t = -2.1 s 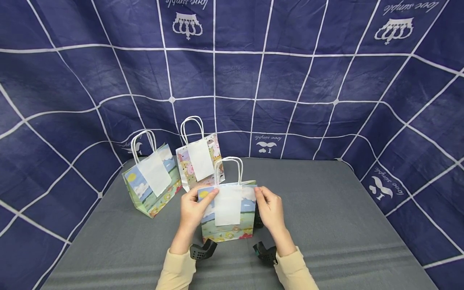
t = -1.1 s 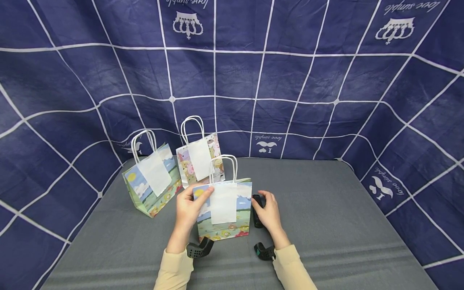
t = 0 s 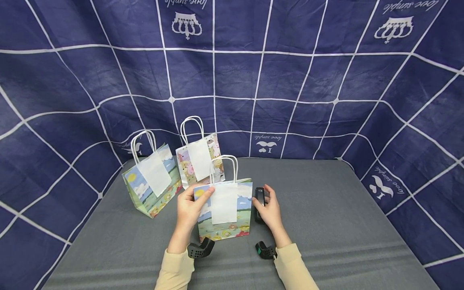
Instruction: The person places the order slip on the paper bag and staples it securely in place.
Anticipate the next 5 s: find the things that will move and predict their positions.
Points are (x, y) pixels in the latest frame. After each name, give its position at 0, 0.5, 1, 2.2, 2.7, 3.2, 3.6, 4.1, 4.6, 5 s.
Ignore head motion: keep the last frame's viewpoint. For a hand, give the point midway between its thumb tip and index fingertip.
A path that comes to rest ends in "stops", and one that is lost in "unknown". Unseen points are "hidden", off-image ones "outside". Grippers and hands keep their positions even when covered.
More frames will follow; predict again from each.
black stapler: (260, 204) (265, 196) (264, 183) (234, 171) (225, 171) stops
right hand: (257, 194) (265, 184) (266, 162) (232, 155) (220, 157) (219, 156) (219, 158) (218, 156) (217, 158) (216, 160)

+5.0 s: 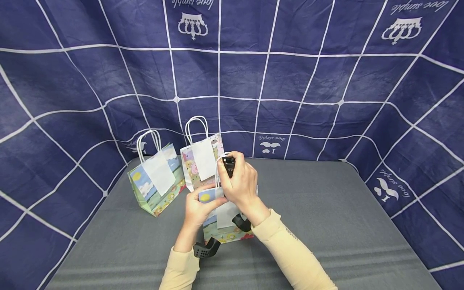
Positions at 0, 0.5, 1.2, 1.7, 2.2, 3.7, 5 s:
black stapler: (228, 174) (229, 175) (229, 177) (229, 179) (230, 180) (230, 179) (247, 175)
right hand: (221, 160) (221, 161) (225, 171) (240, 181) (234, 194) (237, 194) (244, 182)

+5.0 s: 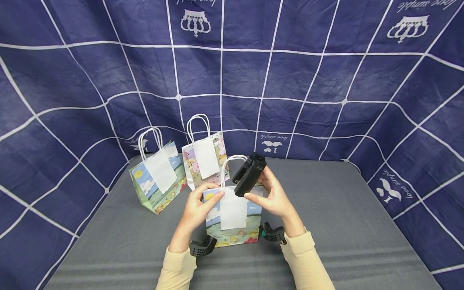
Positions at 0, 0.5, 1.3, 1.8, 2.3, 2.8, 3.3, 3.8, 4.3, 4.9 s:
landscape-print paper bag with white order slip: (233, 216) (228, 212) (201, 210) (167, 216) (143, 225) (131, 229) (130, 230) (130, 231) (130, 231) (128, 234)
black stapler: (249, 175) (259, 172) (280, 179) (284, 189) (291, 203) (292, 212) (289, 211) stops
left hand: (217, 194) (213, 190) (179, 190) (138, 200) (111, 212) (96, 220) (95, 222) (90, 222) (83, 221) (98, 201)
right hand: (245, 181) (256, 181) (288, 180) (291, 191) (297, 202) (296, 211) (293, 209) (294, 208) (296, 207) (292, 196)

